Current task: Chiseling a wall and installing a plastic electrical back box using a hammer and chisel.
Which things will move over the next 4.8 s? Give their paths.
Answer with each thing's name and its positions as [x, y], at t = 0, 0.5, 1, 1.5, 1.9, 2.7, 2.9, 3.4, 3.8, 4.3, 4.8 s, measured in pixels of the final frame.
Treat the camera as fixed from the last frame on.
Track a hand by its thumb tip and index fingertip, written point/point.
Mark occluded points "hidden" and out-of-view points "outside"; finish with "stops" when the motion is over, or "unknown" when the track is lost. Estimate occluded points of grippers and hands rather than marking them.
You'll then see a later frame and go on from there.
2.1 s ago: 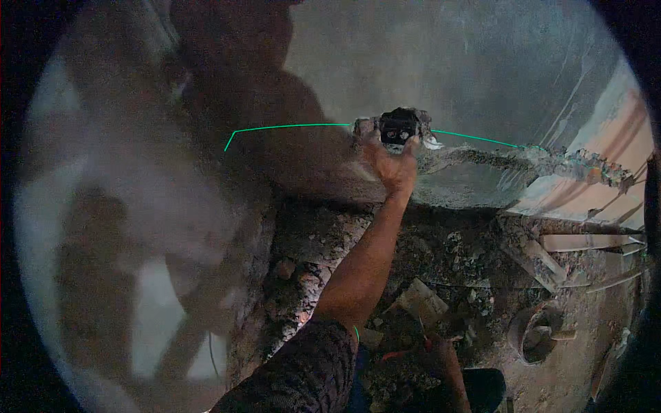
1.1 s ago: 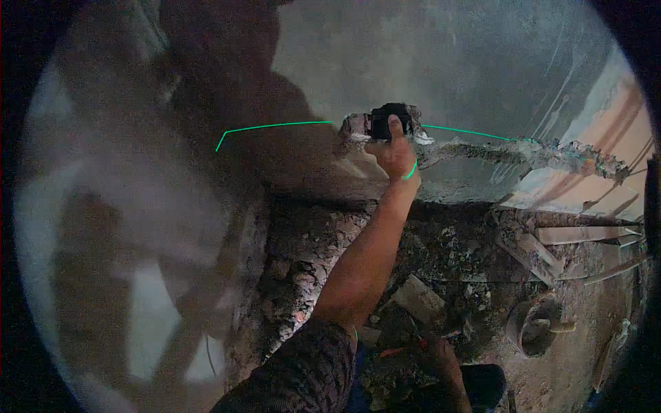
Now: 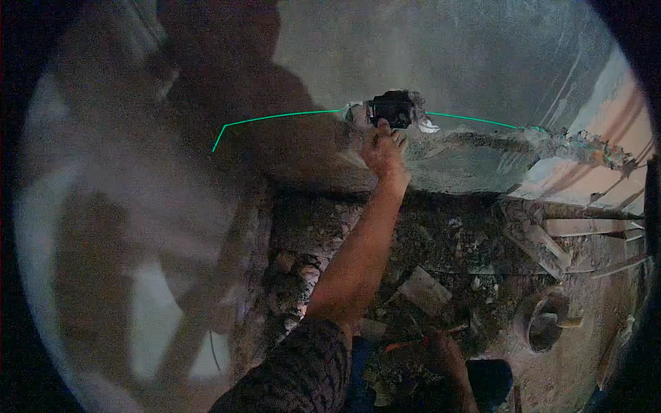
black plastic electrical back box: [391, 110] [386, 106] [384, 108] [389, 108] [392, 110] [394, 113] [390, 112] [388, 109] [385, 108] [381, 108] [376, 109]
left hand: [383, 122]/[377, 123] [381, 98]/[376, 105] [374, 101]/[378, 106] [387, 145]/[373, 109] [390, 112]/[379, 126] [398, 142]/[397, 129] [376, 132]/[385, 125] [379, 117]/[378, 121] [371, 112]/[371, 116] [368, 102]/[371, 106] [359, 105]/[368, 100]
right hand: [424, 347]/[428, 334] [419, 357]/[419, 339] [411, 342]/[413, 335] [418, 339]/[420, 331] [423, 339]/[424, 330] [423, 337]/[422, 327] [420, 341]/[419, 329] [411, 347]/[408, 333] [401, 347]/[403, 336] [396, 354]/[395, 342] [390, 359]/[388, 348]

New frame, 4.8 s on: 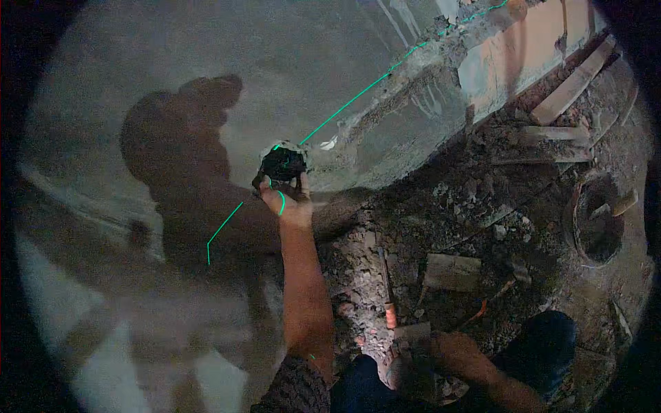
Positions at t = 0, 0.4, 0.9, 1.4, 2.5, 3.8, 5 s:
black plastic electrical back box: [283, 164] [286, 162] [289, 159] [291, 159] [297, 154] [304, 145] [294, 153]
left hand: [265, 175]/[274, 161] [269, 166]/[276, 156] [271, 166]/[285, 165] [278, 162]/[286, 162] [300, 161]/[299, 167] [327, 164]/[304, 161] [274, 167]/[294, 164]
right hand: [436, 357]/[431, 346] [439, 352]/[434, 343] [454, 346]/[447, 337] [463, 334]/[457, 323] [467, 341]/[460, 326] [469, 341]/[462, 329] [475, 339]/[468, 330]

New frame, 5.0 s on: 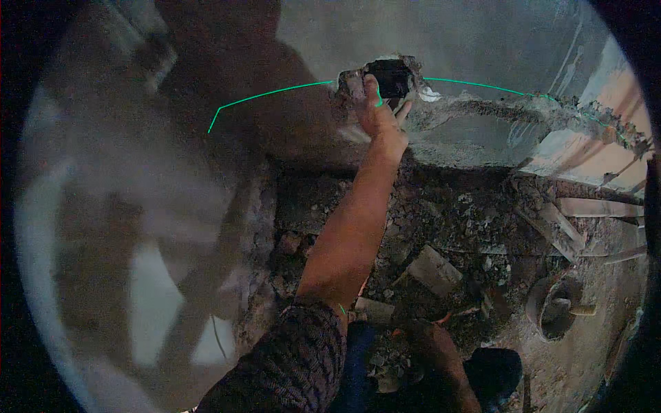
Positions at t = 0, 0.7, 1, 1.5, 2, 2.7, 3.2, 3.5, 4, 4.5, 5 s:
left hand: [369, 75]/[371, 87] [368, 84]/[374, 89] [370, 85]/[375, 89] [368, 88]/[377, 90] [369, 89]/[368, 87] [369, 90]/[371, 88] [367, 93]/[378, 92] [370, 94]/[378, 92] [367, 91]/[377, 90] [366, 87]/[375, 88] [374, 92]/[379, 90]

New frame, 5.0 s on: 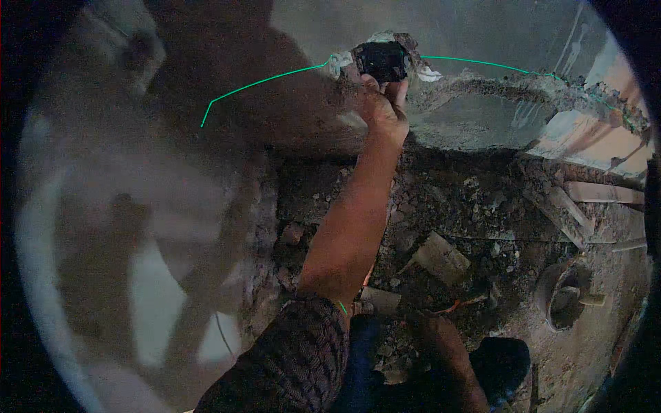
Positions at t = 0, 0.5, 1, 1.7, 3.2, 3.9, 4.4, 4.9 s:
black plastic electrical back box: [381, 63] [357, 60] [358, 61] [377, 62] stops
left hand: [368, 74]/[373, 72] [340, 65]/[360, 67] [342, 68]/[353, 68] [356, 69]/[365, 68] [369, 78]/[368, 76] [358, 72]/[366, 69] [361, 72]/[367, 73] [362, 80]/[367, 80]
right hand: [423, 333]/[416, 324] [395, 320]/[390, 305] [392, 320]/[386, 303] [410, 335]/[407, 324] [415, 336]/[417, 319] [417, 335]/[421, 318] [419, 339]/[421, 320] [418, 339]/[415, 321]

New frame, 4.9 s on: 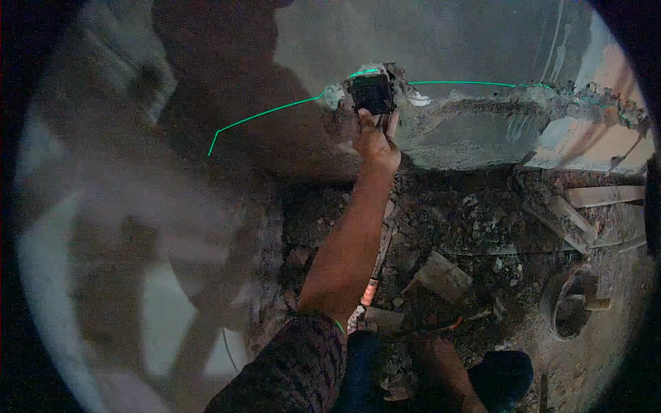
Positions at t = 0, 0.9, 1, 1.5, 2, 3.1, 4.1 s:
left hand: [359, 108]/[364, 107] [359, 105]/[361, 104] [361, 104]/[362, 105] [368, 104]/[366, 104] [361, 97]/[355, 94] stops

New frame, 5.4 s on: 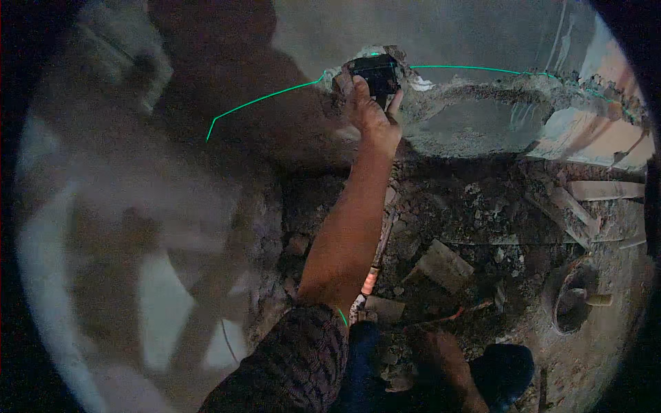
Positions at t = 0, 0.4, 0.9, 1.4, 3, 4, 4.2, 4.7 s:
left hand: [357, 78]/[360, 76] [359, 79]/[361, 78] [365, 88]/[360, 87] [366, 91]/[362, 88] [363, 90]/[369, 93] [358, 87]/[368, 100] [367, 88]/[367, 95] [355, 91]/[366, 93]

